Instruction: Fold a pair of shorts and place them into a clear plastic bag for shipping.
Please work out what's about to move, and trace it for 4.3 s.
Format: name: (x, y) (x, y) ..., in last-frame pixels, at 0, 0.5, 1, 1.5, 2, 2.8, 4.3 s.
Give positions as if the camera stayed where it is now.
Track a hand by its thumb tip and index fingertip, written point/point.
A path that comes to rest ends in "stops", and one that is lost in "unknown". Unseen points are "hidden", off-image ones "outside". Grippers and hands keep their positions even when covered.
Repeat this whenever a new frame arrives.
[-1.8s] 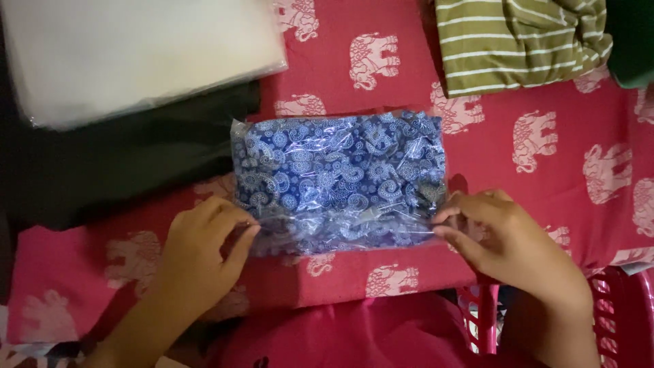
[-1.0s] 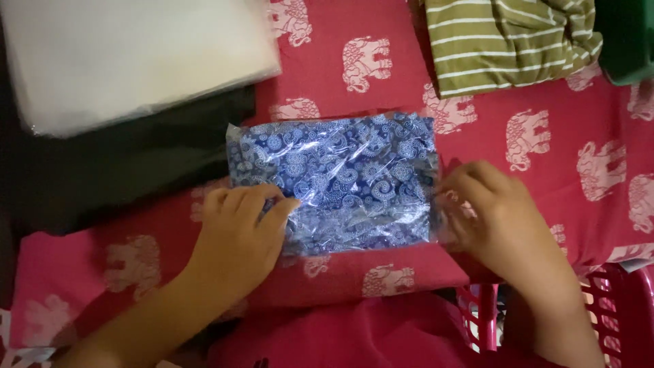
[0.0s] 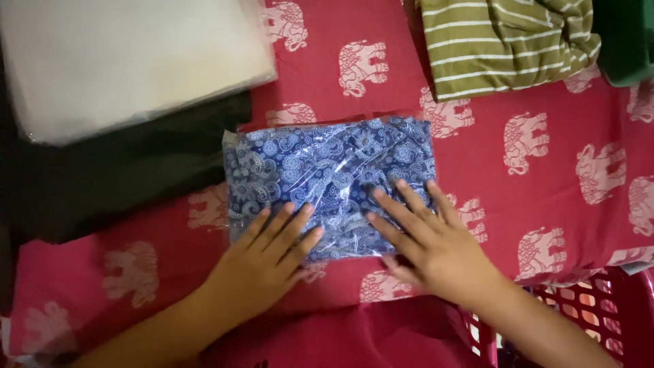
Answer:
blue paisley shorts in clear bag: (329, 190) (329, 189) (336, 203) (343, 237) (352, 263) (335, 219) (332, 214)
left hand: (309, 274)/(317, 229) (245, 261)/(260, 236) (246, 276)/(263, 253) (241, 295)/(261, 281) (205, 267)/(184, 273) (260, 184)/(225, 119) (319, 253)/(309, 176)
right hand: (380, 260)/(369, 215) (424, 245)/(403, 216) (432, 254)/(413, 227) (466, 292)/(431, 258) (492, 276)/(455, 243) (432, 154)/(460, 97) (344, 260)/(355, 171)

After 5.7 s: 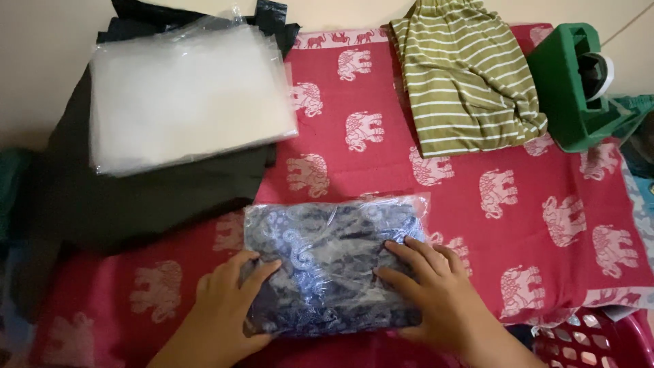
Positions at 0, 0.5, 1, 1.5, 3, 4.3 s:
blue paisley shorts in clear bag: (335, 266) (341, 201) (347, 160) (347, 115) (338, 41) (337, 30)
left hand: (275, 338)/(279, 263) (285, 260)/(287, 206) (289, 188)/(303, 165) (288, 137)/(299, 120) (336, 113)/(321, 88) (200, 63)/(200, 70)
right hand: (396, 338)/(379, 272) (402, 250)/(385, 201) (400, 208)/(385, 168) (392, 146)/(375, 122) (338, 92)/(347, 71) (340, 83)/(345, 79)

